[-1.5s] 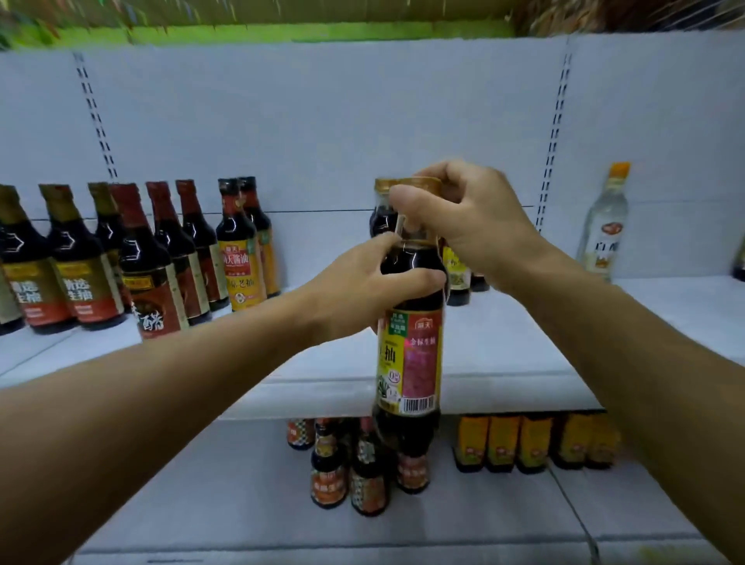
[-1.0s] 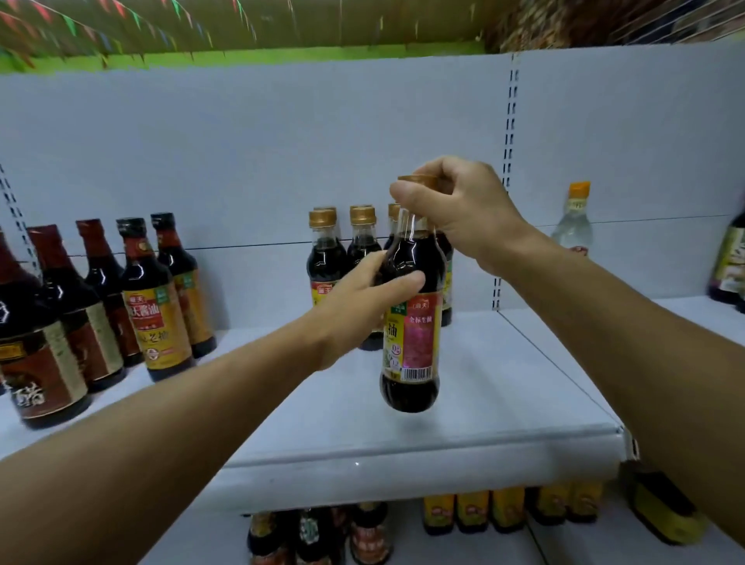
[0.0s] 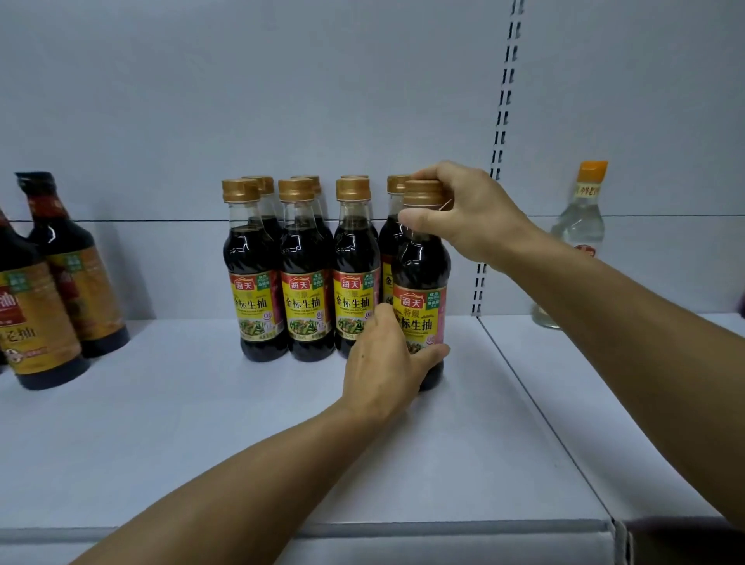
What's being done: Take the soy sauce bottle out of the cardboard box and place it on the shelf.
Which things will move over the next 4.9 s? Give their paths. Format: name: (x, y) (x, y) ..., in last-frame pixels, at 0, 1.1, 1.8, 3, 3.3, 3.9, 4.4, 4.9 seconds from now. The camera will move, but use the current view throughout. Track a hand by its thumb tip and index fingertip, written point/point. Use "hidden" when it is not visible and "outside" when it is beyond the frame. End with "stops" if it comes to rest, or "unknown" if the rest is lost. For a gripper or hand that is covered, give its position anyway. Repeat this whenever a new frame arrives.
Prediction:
gold-capped soy sauce bottle with yellow label: (420, 291) (406, 270) (400, 275) stops
left hand: (449, 344)/(406, 320) (421, 356)/(426, 315) (392, 373)/(380, 357) outside outside outside outside outside
right hand: (397, 213)/(409, 180) (390, 209)/(396, 174) (382, 227)/(407, 194) outside outside outside outside outside

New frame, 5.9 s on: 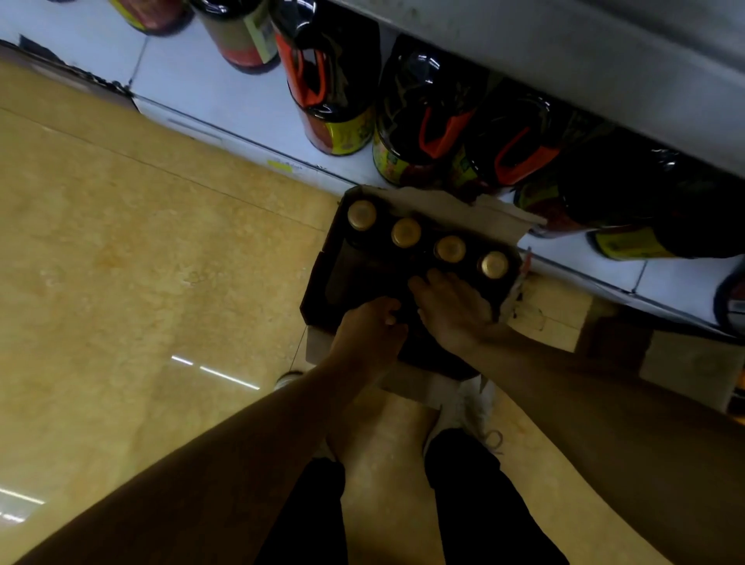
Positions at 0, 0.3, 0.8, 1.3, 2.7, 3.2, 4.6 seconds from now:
gold-capped soy sauce bottle with yellow label: (410, 317) (410, 308) (425, 287) hidden hidden hidden hidden
left hand: (399, 321)/(396, 298) (407, 328)/(406, 285) (449, 317)/(439, 242) unknown
right hand: (417, 303)/(408, 273) (411, 309)/(411, 290) (428, 275)/(426, 251) unknown

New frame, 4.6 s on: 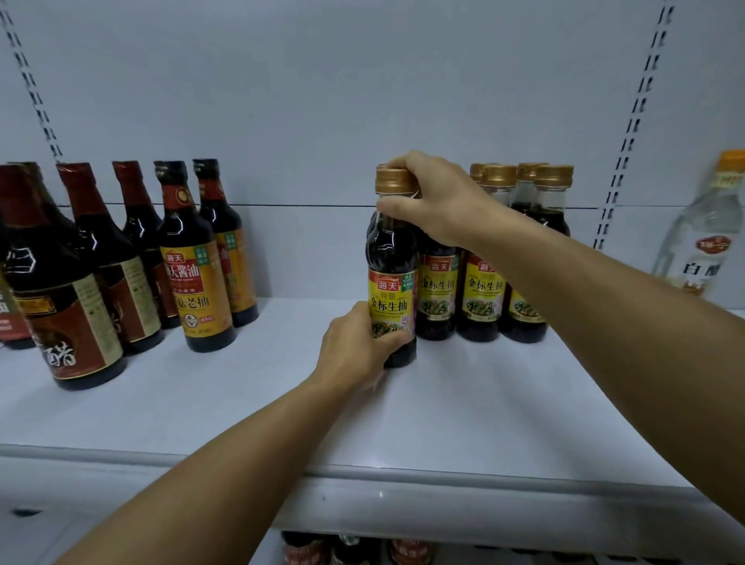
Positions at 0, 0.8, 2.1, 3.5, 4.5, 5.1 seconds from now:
left hand: (410, 329)/(386, 312) (390, 338)/(365, 313) outside outside outside outside
right hand: (378, 198)/(386, 174) (391, 227)/(416, 177) outside outside outside outside

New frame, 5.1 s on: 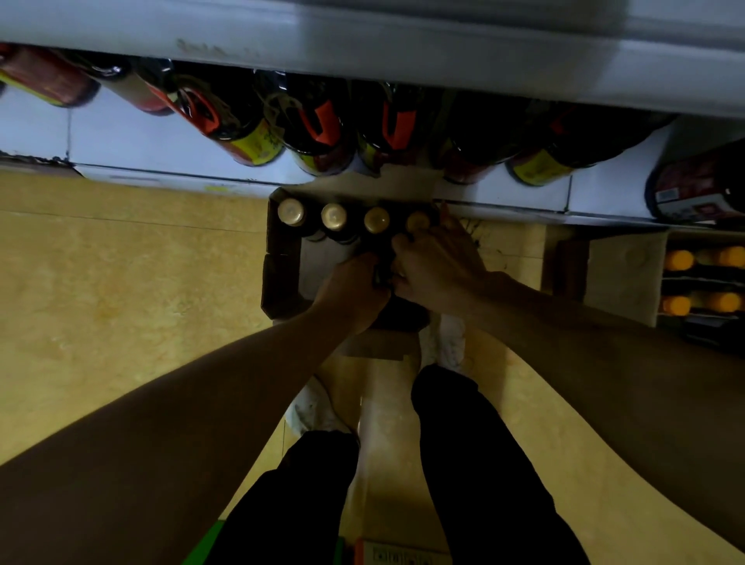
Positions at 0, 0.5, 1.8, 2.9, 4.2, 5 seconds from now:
gold-capped soy sauce bottle with yellow label: (393, 277) (364, 247) hidden hidden hidden hidden
left hand: (386, 281)/(386, 262) (384, 299)/(371, 198) unknown
right hand: (389, 277)/(399, 243) (341, 226)/(380, 197) unknown

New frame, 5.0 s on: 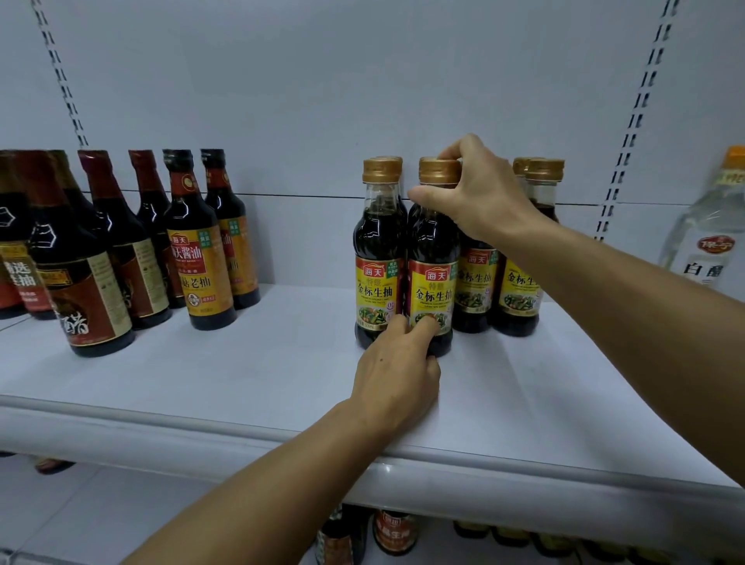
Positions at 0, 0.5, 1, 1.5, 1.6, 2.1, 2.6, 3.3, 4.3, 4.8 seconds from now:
left hand: (431, 347)/(434, 326) (430, 361)/(433, 333) (408, 364)/(410, 343) (348, 413)/(354, 369) (320, 441)/(335, 390) outside outside outside outside outside
right hand: (407, 190)/(439, 165) (400, 186)/(443, 164) (416, 203)/(460, 166) (360, 264)/(400, 225) (334, 290)/(372, 253) (191, 537)/outside outside outside outside outside

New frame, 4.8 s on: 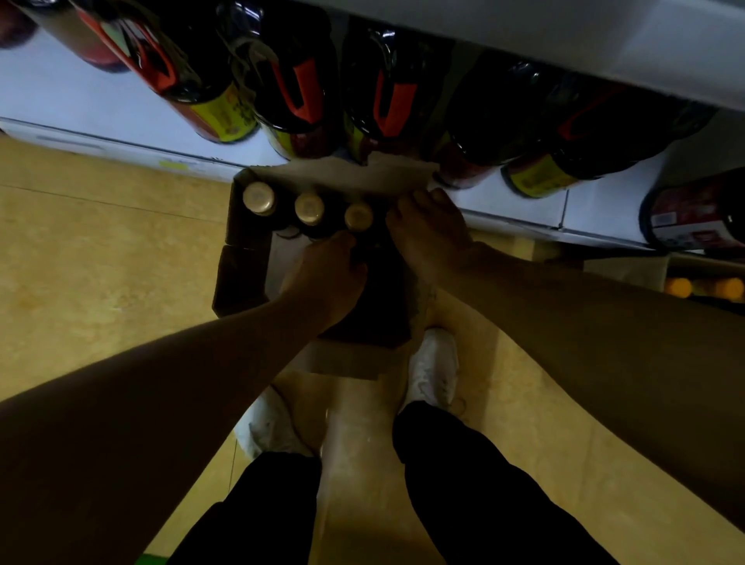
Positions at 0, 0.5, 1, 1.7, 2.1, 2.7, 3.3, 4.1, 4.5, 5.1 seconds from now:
gold-capped soy sauce bottle with yellow label: (404, 231) (394, 234) (372, 271) hidden hidden hidden hidden hidden hidden hidden
left hand: (361, 256)/(358, 246) (365, 260)/(367, 249) (371, 263)/(366, 233) unknown
right hand: (405, 229)/(403, 219) (396, 238)/(395, 222) (356, 257)/(387, 217) unknown

